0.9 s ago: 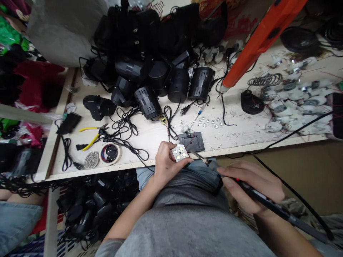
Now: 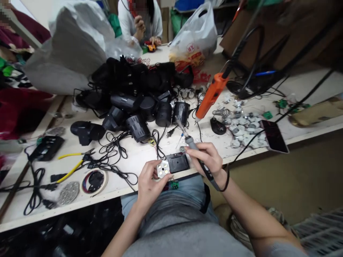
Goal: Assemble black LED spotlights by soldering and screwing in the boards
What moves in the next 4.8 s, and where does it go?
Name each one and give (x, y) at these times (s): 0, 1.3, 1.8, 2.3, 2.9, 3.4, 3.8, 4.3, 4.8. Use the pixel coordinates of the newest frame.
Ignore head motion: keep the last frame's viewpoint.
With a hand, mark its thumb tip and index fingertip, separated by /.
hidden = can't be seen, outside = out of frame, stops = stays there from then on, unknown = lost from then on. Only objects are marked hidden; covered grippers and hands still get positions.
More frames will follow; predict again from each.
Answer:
soldering iron: (199, 158) (232, 176) (231, 169) (231, 163) (212, 186) (208, 191) (206, 190) (209, 189) (204, 185)
white LED board with wired green circuit: (163, 168) (177, 163) stops
left hand: (171, 172)/(162, 161) (178, 156)/(183, 147) (194, 92)/(196, 94) (184, 97)/(186, 90) (155, 158)/(158, 160) (154, 168)/(154, 166) (154, 165)/(151, 160) (156, 156)/(153, 156) (157, 166)/(152, 163)
right hand: (191, 153)/(187, 151) (223, 168)/(222, 164) unknown

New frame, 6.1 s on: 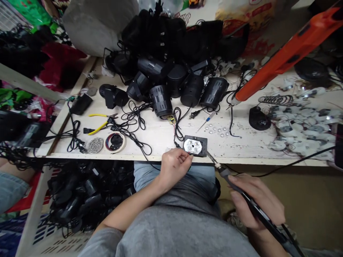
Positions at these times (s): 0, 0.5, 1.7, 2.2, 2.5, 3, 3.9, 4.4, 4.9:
soldering iron: (247, 196) (239, 197) (235, 198) (247, 199) (245, 199) (241, 200) (234, 193) (241, 198) outside
right hand: (232, 186)/(227, 180) (225, 184)/(218, 179) (221, 182)/(215, 180) (230, 185)/(224, 181) (229, 184)/(224, 182) (225, 184)/(219, 180) (219, 179)/(213, 176) (226, 183)/(220, 179) (301, 147)/(281, 142)

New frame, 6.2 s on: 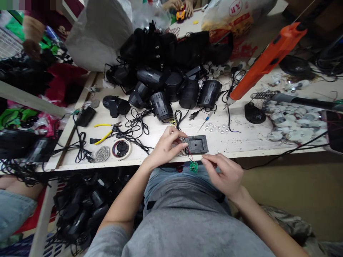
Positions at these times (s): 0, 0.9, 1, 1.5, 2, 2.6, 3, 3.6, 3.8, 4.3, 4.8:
white LED board with wired green circuit: (183, 146) (201, 143) (204, 143) (201, 144) (200, 142) (197, 143) (196, 143) (194, 144) (194, 145) (198, 143) (198, 143)
small white geared motor: hidden (195, 166) (218, 155) (223, 144) (221, 142) (202, 136) (200, 141) (198, 142) (197, 143) (199, 140) (199, 140)
orange electric screwdriver: (266, 61) (266, 61) (266, 61) (266, 61) (266, 61) (266, 61) (266, 61) (266, 61) (266, 61) (266, 61) (277, 84)
left hand: (189, 144)/(189, 137) (201, 143)/(201, 138) (202, 142)/(207, 137) (199, 143)/(202, 137) (201, 145)/(201, 141) (202, 147)/(199, 134) (200, 147)/(198, 134) (101, 146)/(102, 146) (102, 155)/(100, 154) (99, 150)/(97, 154) (115, 141)/(109, 144)
right hand: (203, 158)/(200, 159) (195, 168)/(194, 163) (214, 159)/(219, 156) (222, 146)/(223, 140) (219, 144)/(218, 137) (203, 137)/(205, 132) (202, 143)/(200, 138) (199, 144)/(197, 139) (199, 143)/(197, 139) (242, 100)/(264, 87) (233, 102)/(259, 82)

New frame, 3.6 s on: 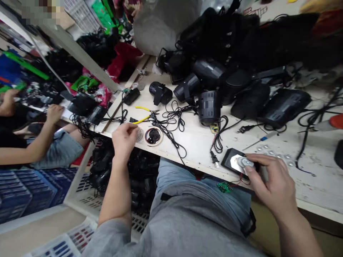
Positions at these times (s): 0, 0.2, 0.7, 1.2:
left hand: (139, 127)/(140, 128) (136, 135)/(135, 133) (135, 129)/(132, 132) (155, 129)/(148, 129)
right hand: (247, 166)/(246, 159) (246, 165)/(246, 159) outside outside

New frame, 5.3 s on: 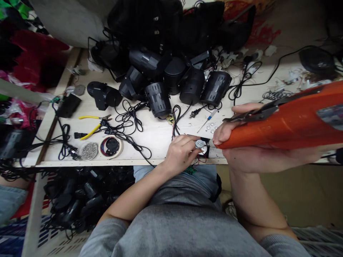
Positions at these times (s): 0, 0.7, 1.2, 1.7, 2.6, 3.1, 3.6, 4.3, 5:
white LED board with wired green circuit: (200, 147) (197, 147) (195, 147) (192, 147) (193, 146) (198, 146) (199, 146) (173, 140) (175, 144)
orange electric screwdriver: (287, 123) (281, 141) (275, 159) (260, 139) (246, 123) (303, 129) (280, 123) (270, 118) (263, 118)
left hand: (203, 149)/(195, 152) (200, 150)/(194, 149) (197, 156)/(191, 154) (203, 153)/(193, 141) (203, 150)/(196, 140) (202, 149)/(199, 141) (203, 148)/(201, 138) (172, 140)/(173, 132) (172, 148)/(176, 136)

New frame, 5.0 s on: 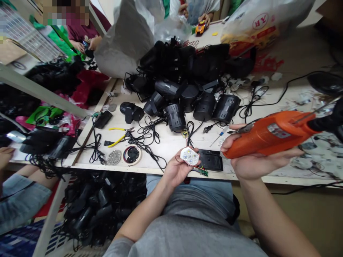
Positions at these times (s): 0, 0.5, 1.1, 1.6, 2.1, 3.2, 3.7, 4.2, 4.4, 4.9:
white LED board with wired green circuit: (190, 156) (213, 160) (215, 161) (211, 159) (211, 159) (210, 159) (210, 158) (205, 159) stops
orange electric screwdriver: (268, 134) (287, 136) (315, 152) (303, 149) (290, 149) (279, 138) (268, 133) (266, 135) (255, 139) (253, 139)
left hand: (188, 159)/(191, 148) (214, 163)/(217, 158) (215, 161)/(218, 154) (218, 162)/(214, 151) (217, 162)/(216, 154) (217, 161)/(215, 150) (215, 158)/(214, 156) (211, 160)/(208, 153) (210, 159)/(207, 157) (210, 159)/(207, 158)
right hand: (316, 157)/(234, 131) outside/(241, 130) outside/(258, 139) outside/(260, 135) outside/(251, 137) (316, 159)/(233, 133) (311, 149)/(241, 129) (309, 154)/(220, 132) (270, 153)/(215, 135) (265, 159)/(214, 136)

